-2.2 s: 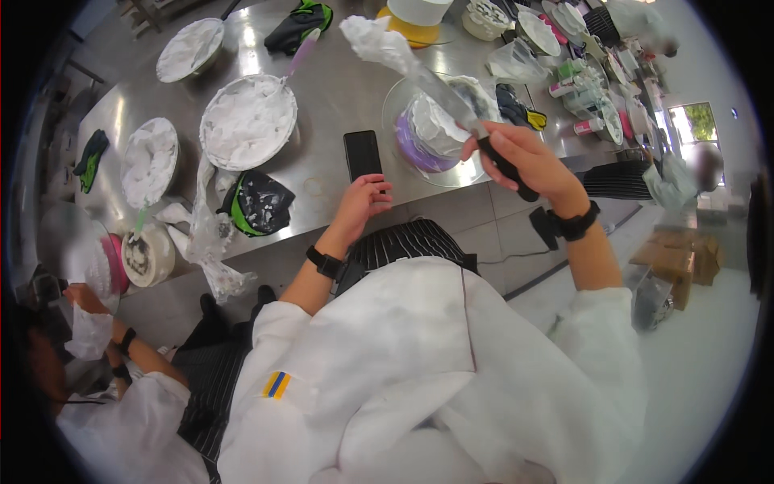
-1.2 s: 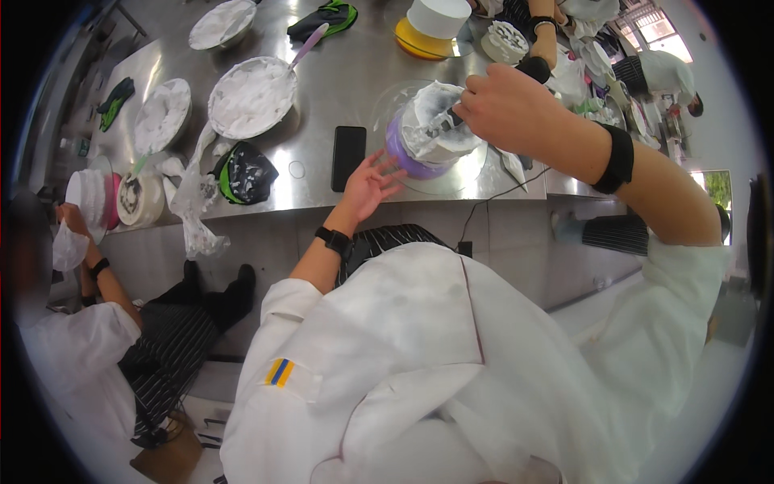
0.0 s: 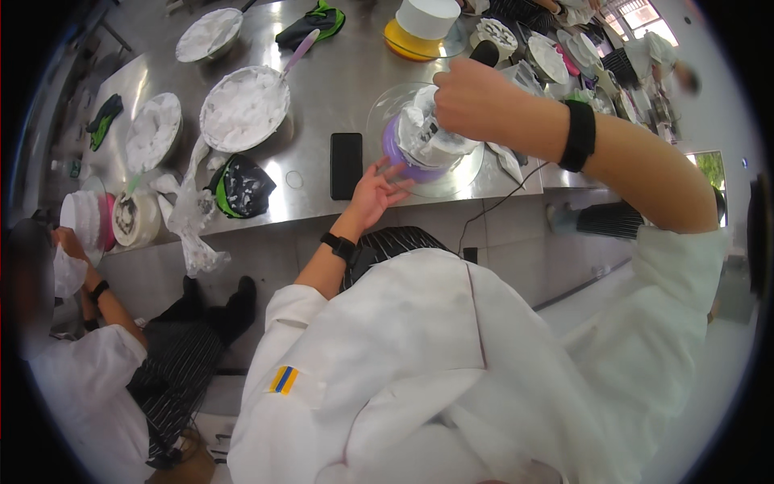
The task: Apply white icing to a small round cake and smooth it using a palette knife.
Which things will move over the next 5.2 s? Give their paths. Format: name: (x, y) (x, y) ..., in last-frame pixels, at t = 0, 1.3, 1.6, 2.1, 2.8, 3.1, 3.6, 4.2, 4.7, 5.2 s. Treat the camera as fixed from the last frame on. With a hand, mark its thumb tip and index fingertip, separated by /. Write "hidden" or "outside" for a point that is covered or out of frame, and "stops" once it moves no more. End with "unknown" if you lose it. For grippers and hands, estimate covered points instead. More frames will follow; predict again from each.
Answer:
palette knife with black handle: (450, 99) (439, 89) (440, 96) (437, 90) (445, 96) (447, 107) (438, 102) (442, 94) (442, 89) (462, 80)
left hand: (389, 183)/(391, 157) (384, 179)/(380, 151) stops
right hand: (469, 118)/(473, 119) (454, 113)/(459, 114) (451, 116)/(457, 118) (445, 107)/(450, 107) (461, 118)/(464, 119) (462, 128)/(465, 129) (450, 121)/(455, 120) (456, 114)/(462, 116) (455, 115)/(461, 118) (476, 99)/(479, 101)

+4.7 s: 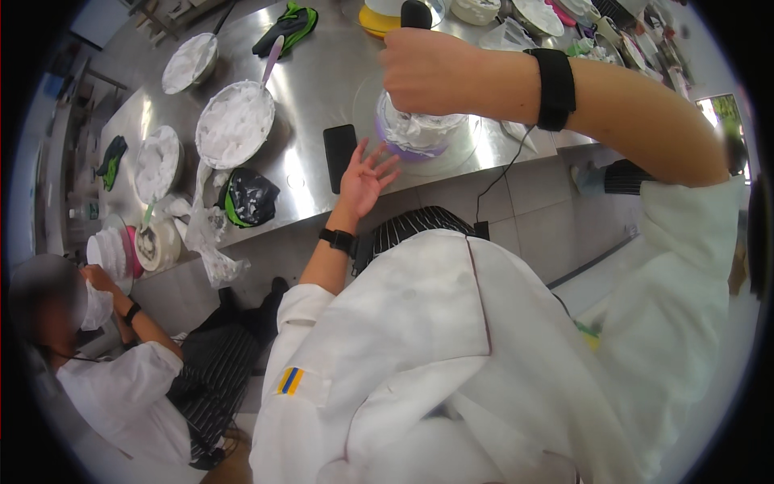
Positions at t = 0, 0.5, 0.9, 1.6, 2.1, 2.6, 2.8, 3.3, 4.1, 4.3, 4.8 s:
palette knife with black handle: (404, 67) (422, 52) (434, 51) (415, 68) (416, 73) (415, 76) (415, 76) (420, 78) (428, 78) stops
left hand: (373, 171)/(371, 139) (369, 168)/(368, 137) (367, 169)/(366, 138) (375, 171)/(382, 141) (370, 167)/(378, 138) (364, 162)/(360, 136) (369, 168)/(372, 139) (365, 164)/(357, 138) (368, 168)/(359, 148) (374, 173)/(377, 154) (359, 166)/(362, 149)
right hand: (425, 90)/(431, 91) (442, 69)/(446, 70) (445, 67)/(450, 68) (425, 81)/(428, 83) (429, 98)/(433, 97) (427, 105)/(430, 99) (429, 106)/(429, 100) (438, 110)/(438, 104) (443, 107)/(443, 104) (447, 106)/(445, 102) (449, 106)/(447, 102)

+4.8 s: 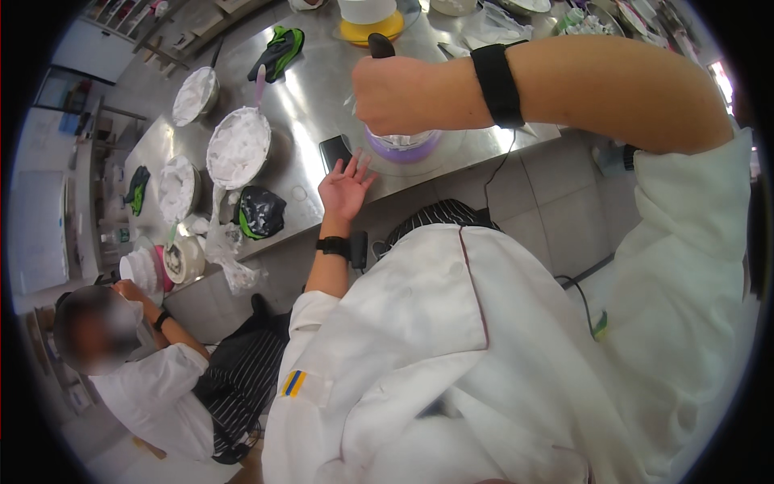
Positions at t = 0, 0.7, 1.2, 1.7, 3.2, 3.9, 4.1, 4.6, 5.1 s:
palette knife with black handle: (380, 80) (403, 73) (421, 122) (285, 165) (263, 172) (283, 177) (281, 170) (389, 131) (381, 82)
white iced cake on purple and glass turntable: (403, 133) (404, 124) (396, 112) stops
left hand: (350, 174)/(355, 157) (363, 175)/(358, 150) (348, 198)/(342, 175) (266, 199)/(271, 185) (255, 190)/(250, 177) (263, 193)/(266, 182) (278, 198)/(284, 184) (358, 197)/(371, 186) (387, 175)/(392, 163)
right hand: (402, 104)/(399, 101) (412, 96)/(406, 96) (481, 126)/(456, 114) (316, 182)/(302, 168) (263, 162)/(272, 171) (289, 175)/(288, 175) (291, 175)/(287, 169) (415, 156)/(404, 140) (420, 77)/(398, 73)

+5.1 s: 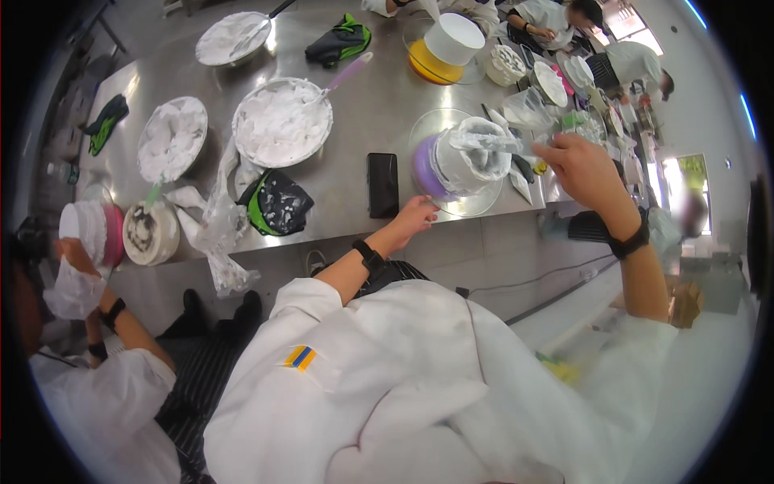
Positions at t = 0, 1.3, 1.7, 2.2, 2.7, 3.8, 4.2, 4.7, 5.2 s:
palette knife with black handle: (520, 146) (473, 120) (488, 122) (495, 127) (488, 117) (486, 128) (479, 128) (472, 138) (476, 146)
left hand: (434, 207)/(428, 196) (421, 202)/(420, 184) (415, 206)/(413, 180) (416, 204)/(416, 177) (411, 198)/(410, 171) (410, 201)/(409, 175) (412, 202)/(411, 176) (408, 192)/(402, 166) (411, 195)/(408, 169)
right hand: (556, 162)/(538, 149) (495, 118)/(497, 119) (493, 121)/(496, 123) (502, 133)/(504, 137) (497, 127)/(499, 129) (496, 145)/(498, 148) (484, 139)/(486, 142) (473, 154)/(479, 156) (477, 162)/(482, 164)

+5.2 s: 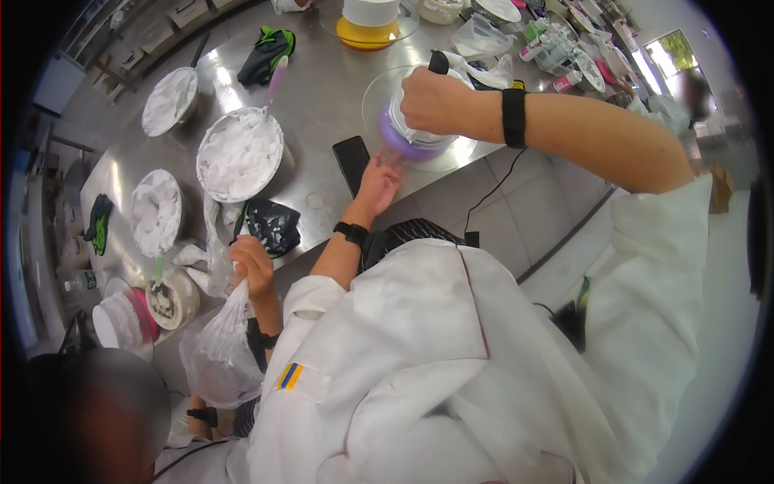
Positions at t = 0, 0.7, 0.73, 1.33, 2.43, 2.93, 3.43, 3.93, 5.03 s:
palette knife with black handle: (423, 97) (423, 95) (423, 96) (429, 96) (423, 96) (421, 93) (413, 89) (409, 83) (425, 100)
right hand: (431, 112)/(437, 112) (433, 114)/(437, 112) (432, 114)/(437, 112) (438, 114)/(443, 112) (438, 111)/(443, 112) (434, 105)/(439, 107) (425, 101)/(432, 101) (416, 91)/(421, 92) (434, 112)/(439, 111)

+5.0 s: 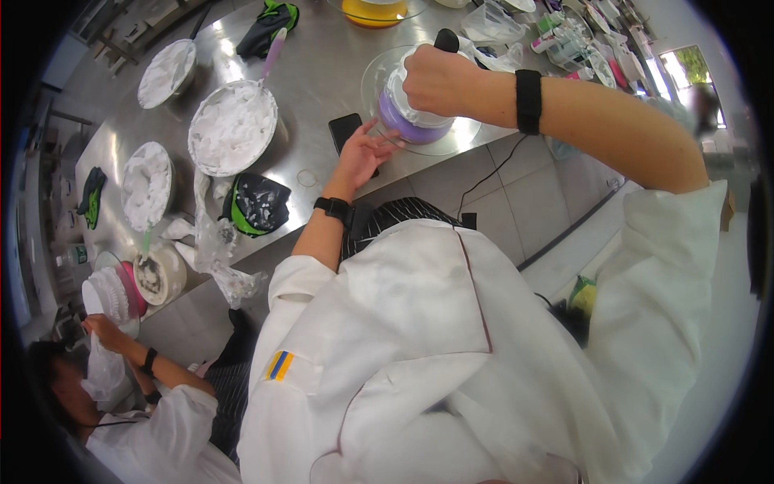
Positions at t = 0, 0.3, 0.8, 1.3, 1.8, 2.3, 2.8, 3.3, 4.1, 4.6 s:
palette knife with black handle: (427, 80) (430, 78) (432, 78) (433, 76) (434, 76) (438, 78) (438, 79) (438, 77) (305, 123) (322, 157)
white iced cake on purple and glass turntable: (418, 106) (420, 103) (420, 104) (418, 104) (418, 104) (420, 103) (420, 102) (421, 102) (427, 90) (427, 90)
left hand: (382, 149)/(387, 124) (386, 151)/(389, 123) (380, 145)/(375, 118) (380, 146)/(371, 120) (382, 149)/(379, 121) (375, 141)/(362, 115) (380, 145)/(379, 116) (367, 135)/(357, 110) (299, 194)/(304, 171) (255, 177)/(260, 152)
right hand: (436, 92)/(441, 92) (439, 91)/(443, 92) (440, 91)/(445, 93) (440, 90)/(445, 91) (442, 90)/(447, 91) (445, 92)/(450, 93) (444, 92)/(449, 94) (444, 92)/(448, 92) (341, 131)/(324, 120) (352, 177)/(336, 160)

